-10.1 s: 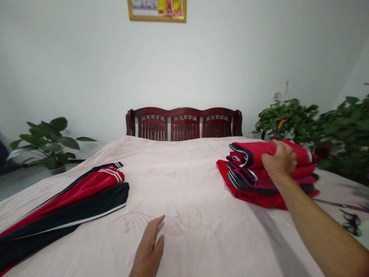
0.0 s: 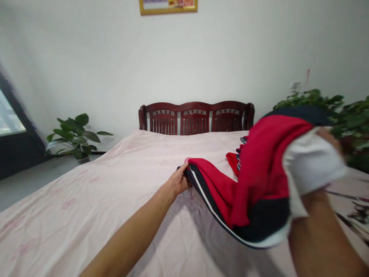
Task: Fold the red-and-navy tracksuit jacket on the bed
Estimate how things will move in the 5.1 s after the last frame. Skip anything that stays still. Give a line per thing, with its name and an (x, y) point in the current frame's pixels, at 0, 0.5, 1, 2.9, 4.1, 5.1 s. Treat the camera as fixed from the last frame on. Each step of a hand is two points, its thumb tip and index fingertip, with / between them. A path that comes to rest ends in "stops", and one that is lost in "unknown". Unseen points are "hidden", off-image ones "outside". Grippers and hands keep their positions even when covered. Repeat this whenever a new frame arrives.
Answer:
red-and-navy tracksuit jacket with white shoulders: (254, 189) (194, 215) (190, 212) (194, 191) (173, 183) (169, 184)
left hand: (189, 164)/(192, 167) (151, 208)/(159, 205) (158, 210)/(163, 199) (138, 172)/(139, 168) (123, 199)/(122, 194) (124, 201)/(122, 192)

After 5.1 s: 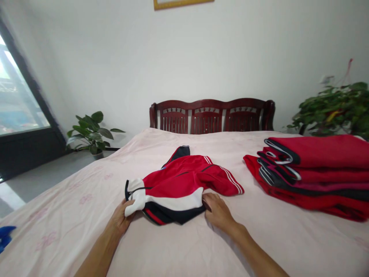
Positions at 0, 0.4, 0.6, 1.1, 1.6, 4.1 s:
red-and-navy tracksuit jacket with white shoulders: (182, 186) (182, 184) (181, 188) (183, 192) (185, 200) (203, 211)
left hand: (137, 201)/(135, 192) (137, 202)/(134, 189) (136, 203)/(133, 190) (133, 204)/(128, 190) (127, 206)/(121, 189) (152, 216)/(156, 215)
right hand: (209, 212)/(200, 202) (202, 178)/(200, 182) (202, 192)/(201, 191) (213, 219)/(215, 224) unknown

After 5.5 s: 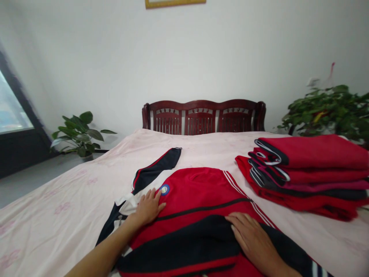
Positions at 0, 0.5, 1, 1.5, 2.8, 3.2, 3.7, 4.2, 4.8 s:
red-and-navy tracksuit jacket with white shoulders: (196, 214) (196, 214) (196, 214) (196, 214) (194, 217) (197, 222) (196, 221) (195, 220) (189, 210)
left hand: (163, 201)/(161, 190) (160, 209)/(161, 196) (150, 225)/(153, 209) (150, 223)/(153, 208) (162, 208)/(163, 197) outside/(168, 234) (152, 229)/(155, 225) (143, 230)/(148, 225) (136, 223)/(139, 220)
right hand: (232, 226)/(225, 219) (233, 222)/(226, 218) (235, 221)/(228, 220) (240, 215)/(239, 221) (235, 184)/(237, 178) (277, 247)/(262, 234) (274, 231)/(265, 223) outside (260, 220)/(248, 211)

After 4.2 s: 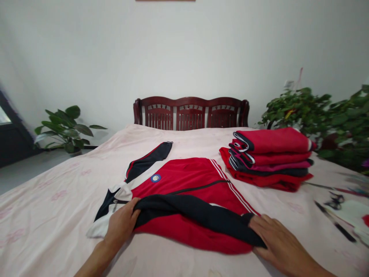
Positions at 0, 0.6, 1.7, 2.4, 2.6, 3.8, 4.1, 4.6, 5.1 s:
red-and-navy tracksuit jacket with white shoulders: (182, 199) (177, 192) stops
left hand: (137, 206)/(141, 203) (131, 202)/(133, 201) (119, 216)/(124, 218) (112, 235)/(118, 227) (108, 239)/(117, 235) (170, 208)/(169, 192) stops
right hand: (258, 245)/(246, 232) (231, 194)/(224, 189) (231, 185)/(233, 188) (216, 193)/(215, 186) (216, 194)/(214, 186) (226, 191)/(227, 184) (231, 189)/(231, 186) (236, 188)/(235, 190) (237, 188)/(235, 191)

